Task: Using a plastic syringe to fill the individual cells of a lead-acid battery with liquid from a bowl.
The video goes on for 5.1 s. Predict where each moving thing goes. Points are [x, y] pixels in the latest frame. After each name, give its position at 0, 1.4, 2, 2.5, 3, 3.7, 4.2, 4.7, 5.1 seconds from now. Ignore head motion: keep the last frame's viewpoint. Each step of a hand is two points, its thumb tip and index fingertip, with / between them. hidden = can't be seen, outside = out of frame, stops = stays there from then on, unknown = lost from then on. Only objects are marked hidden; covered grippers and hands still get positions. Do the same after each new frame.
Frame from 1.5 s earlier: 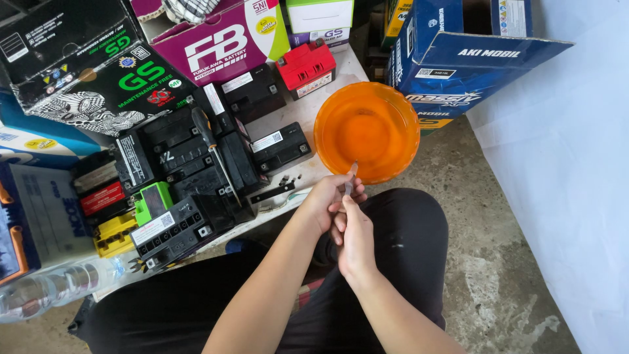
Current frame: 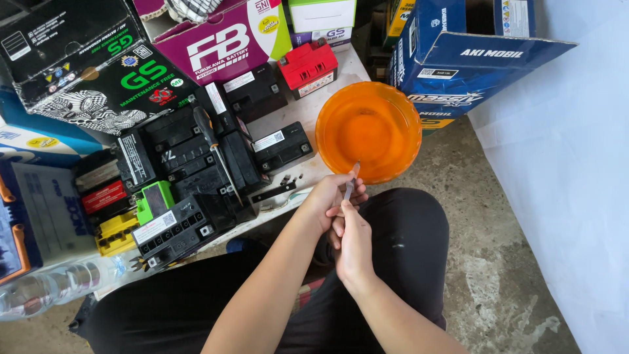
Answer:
clear plastic syringe with needle: [351, 185] [350, 186] [350, 186] [350, 186] [342, 186] [301, 204] [264, 245] [299, 235] [290, 206]
left hand: [353, 170]/[359, 179] [354, 169]/[359, 179] [354, 168]/[360, 179] [354, 168]/[359, 179] [342, 168]/[357, 182] [300, 209]/[317, 198] [266, 274]/[246, 232] [196, 287]/[164, 263] [197, 250]/[126, 224]
right hand: [347, 202]/[331, 212] [346, 206]/[330, 218] [345, 207]/[329, 220] [345, 207]/[329, 219] [326, 211]/[311, 227] [316, 221]/[311, 217] [270, 260]/[254, 248] [272, 238]/[271, 218] [264, 220]/[263, 196]

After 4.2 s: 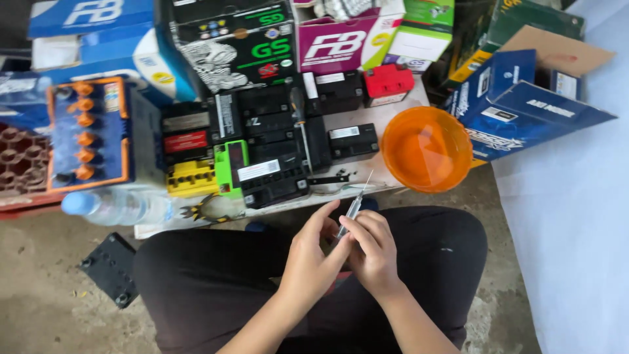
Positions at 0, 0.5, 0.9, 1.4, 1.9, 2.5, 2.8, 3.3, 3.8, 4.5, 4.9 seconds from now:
clear plastic syringe with needle: [349, 218] [384, 215] [388, 188] [363, 172] [370, 159] [325, 254] [312, 262] [308, 266] [308, 261] [312, 246] [325, 219]
small black battery with white QR label and open cells: [274, 180] [274, 180] [274, 180] [293, 188] [298, 193] [283, 197] [283, 197] [283, 197] [283, 197] [292, 199] [293, 198]
left hand: [349, 241]/[338, 204] [291, 237]/[272, 210] [284, 211]/[241, 173] [298, 213]/[261, 164] [302, 221]/[277, 170] [301, 238]/[328, 232] [301, 238]/[320, 243] [295, 236]/[317, 246] [285, 227]/[256, 194] [299, 227]/[279, 183] [300, 226]/[279, 182]
right hand: [343, 235]/[342, 218] [360, 213]/[362, 197] [363, 194]/[364, 176] [346, 174]/[345, 161] [356, 161]/[359, 146] [311, 257]/[321, 249] [308, 313]/[311, 257] [308, 338]/[297, 255] [320, 316]/[307, 248] [333, 280]/[311, 234] [364, 223]/[319, 205]

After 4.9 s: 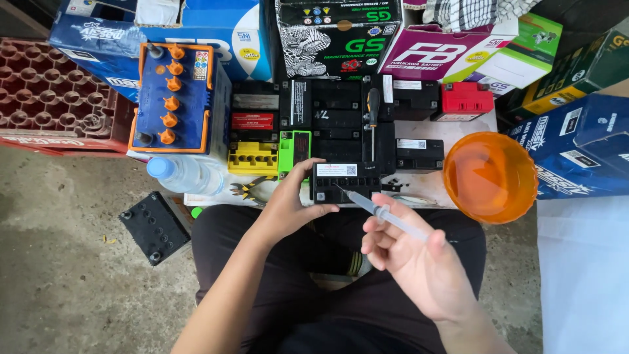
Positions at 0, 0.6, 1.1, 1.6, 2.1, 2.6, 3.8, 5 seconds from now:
clear plastic syringe with needle: [385, 214] [401, 190] [405, 184] [403, 184] stops
right hand: [440, 230]/[375, 197] [467, 181]/[393, 178] [474, 167]/[396, 174] [472, 166]/[396, 174] [472, 167]/[396, 174] [471, 167]/[396, 175] [468, 168]/[395, 174] [463, 167]/[394, 175]

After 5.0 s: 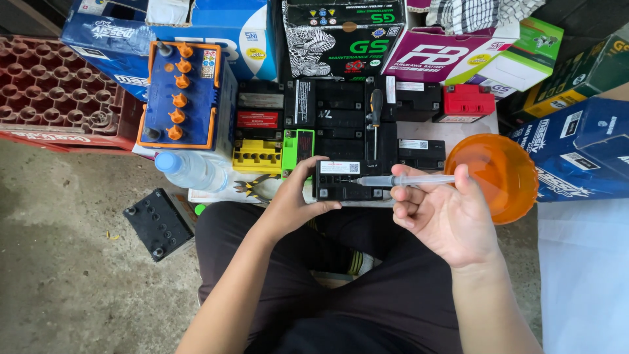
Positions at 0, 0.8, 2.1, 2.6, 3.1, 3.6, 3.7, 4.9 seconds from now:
clear plastic syringe with needle: [403, 181] [402, 181] [400, 181] [400, 181] [399, 181] [398, 182] [398, 182] [367, 123]
left hand: [335, 209]/[325, 159] [336, 208]/[325, 159] [336, 208]/[325, 156] [337, 209]/[326, 156] [337, 208]/[326, 155] [337, 207]/[325, 155] [337, 207]/[326, 154] [354, 141]/[364, 129]
right hand: [466, 164]/[398, 172] [462, 165]/[399, 172] [459, 166]/[399, 167] [457, 166]/[400, 167] [455, 166]/[401, 167] [453, 169]/[399, 169] [453, 168]/[400, 168] [386, 91]/[374, 89]

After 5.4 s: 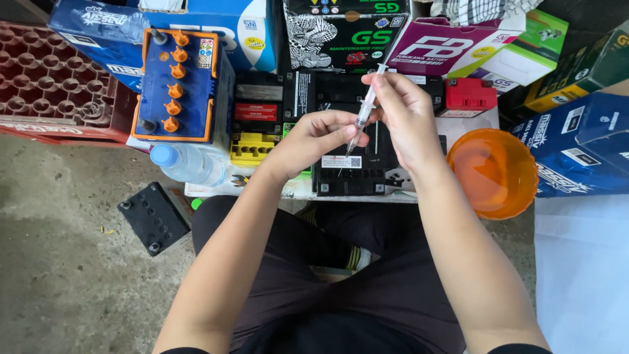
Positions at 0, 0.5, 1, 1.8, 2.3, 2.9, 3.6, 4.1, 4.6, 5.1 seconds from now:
clear plastic syringe with needle: [366, 110] [364, 111] [364, 110] [364, 110] [364, 109] [401, 116] [380, 241] [373, 250] [341, 247] [341, 247]
left hand: [353, 131]/[363, 119] [353, 135]/[364, 120] [354, 137]/[364, 125] [354, 138]/[364, 126] [354, 139]/[363, 126] [346, 145]/[350, 109] [356, 225]/[377, 222] [358, 228]/[377, 230] [327, 223]/[343, 227] [329, 221]/[346, 227]
right hand: [374, 77]/[363, 75] [375, 78]/[362, 77] [374, 72]/[363, 72] [373, 70]/[364, 70] [375, 68]/[365, 67] [394, 117]/[390, 102] [371, 243]/[381, 235] [362, 255]/[371, 246] [348, 311]/[338, 244] [344, 300]/[339, 242]

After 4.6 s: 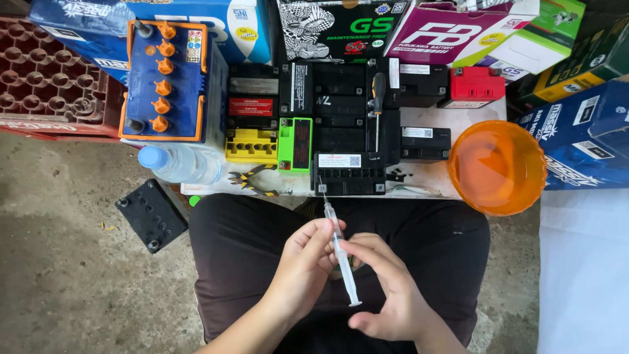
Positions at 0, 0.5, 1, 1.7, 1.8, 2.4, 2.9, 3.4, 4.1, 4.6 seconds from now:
clear plastic syringe with needle: [340, 251] [340, 251] [339, 248] [335, 244] [336, 244] [338, 238] [344, 235] stops
left hand: [325, 225]/[343, 228] [327, 223]/[346, 228] [326, 221]/[344, 226] [320, 215]/[340, 220] [319, 213]/[337, 218] [324, 210]/[304, 155] [325, 206]/[323, 153] stops
right hand: [347, 321]/[337, 248] [343, 308]/[338, 246] [342, 303]/[335, 243] [336, 300]/[331, 235] [338, 302]/[331, 234] [339, 288]/[331, 226] [347, 280]/[339, 224] [357, 278]/[344, 226] stops

